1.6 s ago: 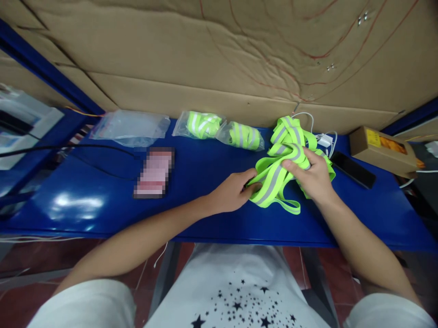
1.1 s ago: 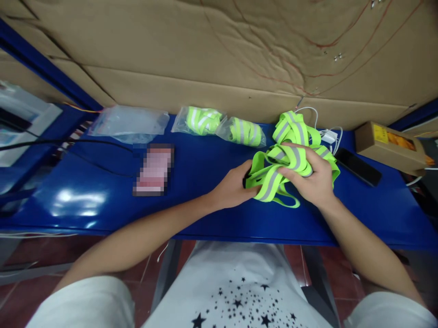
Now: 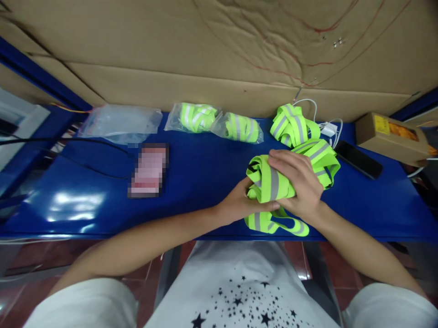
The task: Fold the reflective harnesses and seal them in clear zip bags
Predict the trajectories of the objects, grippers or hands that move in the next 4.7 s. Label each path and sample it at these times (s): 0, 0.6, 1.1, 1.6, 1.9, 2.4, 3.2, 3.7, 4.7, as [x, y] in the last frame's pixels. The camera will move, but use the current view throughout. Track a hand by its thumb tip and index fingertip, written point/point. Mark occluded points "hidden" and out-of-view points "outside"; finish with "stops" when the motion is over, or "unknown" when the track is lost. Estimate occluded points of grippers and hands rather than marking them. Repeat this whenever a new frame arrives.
neon yellow reflective harness: [271, 185] [269, 186] [264, 184] [267, 183] [265, 181] [259, 189] [263, 168] [259, 173] [270, 163]
right hand: [269, 200]/[264, 165] [259, 185]/[261, 157] [261, 176]/[262, 173] [267, 162]/[269, 159] [283, 163]/[268, 161] [254, 211]/[249, 163] [266, 168]/[269, 146] [257, 173]/[257, 156] [268, 163]/[272, 149]

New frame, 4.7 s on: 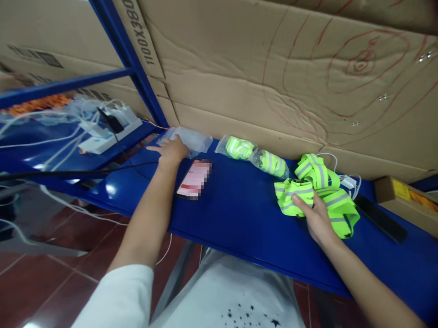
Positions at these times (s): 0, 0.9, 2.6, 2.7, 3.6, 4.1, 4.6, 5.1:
neon yellow reflective harness: [293, 197] [307, 191] [299, 196] [299, 198] [294, 215] [292, 218] [292, 224] [284, 221]
clear zip bag: [179, 142] [254, 211] [250, 196] [253, 195] [259, 203] [257, 204] [255, 215] [252, 211]
left hand: [192, 145]/[181, 137] [275, 247]/[297, 218] [273, 201]/[279, 188] [274, 198]/[280, 184] [279, 216]/[292, 193] [281, 235]/[289, 191] [285, 241]/[294, 197] [284, 244]/[285, 205]
right hand: [292, 196]/[295, 185] [307, 188]/[308, 180] [299, 194]/[304, 182] unknown

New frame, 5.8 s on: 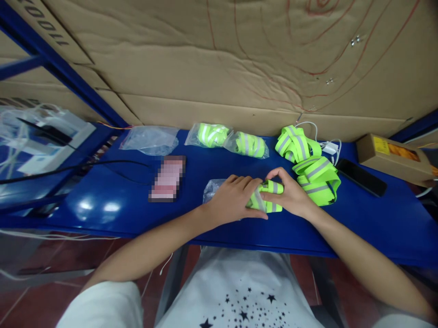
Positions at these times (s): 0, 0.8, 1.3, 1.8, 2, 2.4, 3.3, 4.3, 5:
neon yellow reflective harness: [266, 197] [260, 200] [261, 199] [254, 194] [253, 193] [253, 195] [250, 198] [245, 180] [238, 211]
clear zip bag: [234, 198] [233, 201] [231, 197] [234, 193] [234, 192] [233, 191] [230, 197] [249, 176] [244, 203]
left hand: [268, 221]/[259, 183] [265, 230]/[263, 176] [260, 224]/[271, 179] [252, 216]/[267, 175] [250, 206]/[266, 173] [254, 211]/[265, 172] [251, 209]/[264, 177] [254, 208]/[274, 152] [246, 189]/[261, 182]
right hand: [259, 193]/[266, 181] [258, 187]/[262, 185] [262, 186]/[266, 182] [258, 193]/[260, 179] [259, 193]/[262, 184] [256, 194]/[257, 187] [259, 189]/[260, 186] [259, 212]/[250, 187] [268, 199]/[279, 205]

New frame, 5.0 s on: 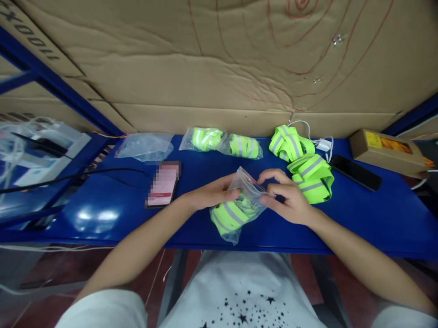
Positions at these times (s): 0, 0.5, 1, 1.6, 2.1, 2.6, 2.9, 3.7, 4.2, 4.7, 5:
neon yellow reflective harness: [231, 213] [233, 205] [230, 202] [231, 202] [235, 206] [239, 210] [243, 211] [249, 215] [249, 218] [253, 222] [255, 223]
clear zip bag: [237, 205] [236, 197] [234, 193] [235, 194] [240, 199] [243, 202] [245, 205] [250, 211] [250, 215] [253, 220] [255, 222]
left hand: [238, 191]/[254, 183] [232, 165]/[242, 172] [238, 175]/[237, 171] [239, 176]/[239, 174] [244, 187]/[246, 180] [251, 205]/[251, 183] [253, 214]/[254, 186] [264, 242]/[264, 188] [268, 250]/[270, 182] [271, 257]/[273, 182] [272, 260]/[275, 185]
right hand: [261, 200]/[272, 205] [264, 183]/[267, 186] [260, 184]/[263, 184] [264, 185]/[268, 188] [265, 192]/[268, 194] [264, 198]/[266, 199] [264, 201]/[265, 201] [262, 209]/[263, 209] [258, 212]/[261, 214] [255, 215]/[257, 217] [256, 217]/[256, 218]

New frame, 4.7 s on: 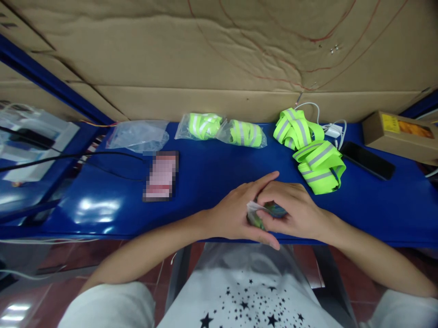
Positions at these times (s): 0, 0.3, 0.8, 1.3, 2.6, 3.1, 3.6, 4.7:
neon yellow reflective harness: [259, 217] [261, 218] [261, 222] [261, 176] [227, 126] [221, 155] [229, 149] [229, 115]
clear zip bag: [259, 214] [261, 217] [261, 222] [264, 170] [227, 127] [219, 151] [225, 145] [227, 116]
neon yellow reflective harness with black buckle: [297, 128] [297, 128] [297, 128] [297, 128] [297, 128] [297, 128] [297, 128] [348, 90]
left hand: [278, 253]/[280, 173] [279, 255]/[283, 176] [276, 259]/[282, 175] [253, 183]/[252, 163] [162, 133]/[166, 124] [197, 150]/[202, 139] [217, 157]/[217, 139] [235, 137]/[230, 104]
right hand: [261, 209]/[264, 211] [262, 211]/[262, 213] [263, 215]/[257, 217] [298, 150]/[300, 134] [255, 191]/[249, 187] [252, 194]/[244, 183] [289, 160]/[286, 142] outside

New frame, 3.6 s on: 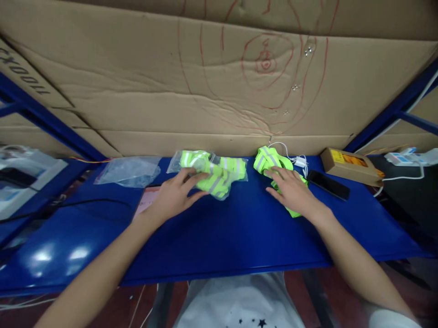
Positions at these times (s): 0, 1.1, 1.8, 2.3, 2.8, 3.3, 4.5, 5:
neon yellow reflective harness: [216, 180] [216, 154] stops
clear zip bag: [213, 178] [214, 154] stops
neon yellow reflective harness with black buckle: [272, 162] [288, 144] [276, 239] [282, 243] [285, 245] [287, 248] [250, 219] [250, 224]
left hand: [205, 189]/[205, 173] [221, 171]/[216, 146] [226, 206]/[250, 207] [251, 191]/[255, 178] [258, 192]/[260, 182] [259, 195]/[265, 180] unknown
right hand: [266, 188]/[263, 173] [303, 104]/[300, 99] [308, 251]/[267, 249] [279, 220]/[263, 201] [263, 189]/[261, 168] [274, 186]/[265, 167] [426, 160]/[418, 144] unknown

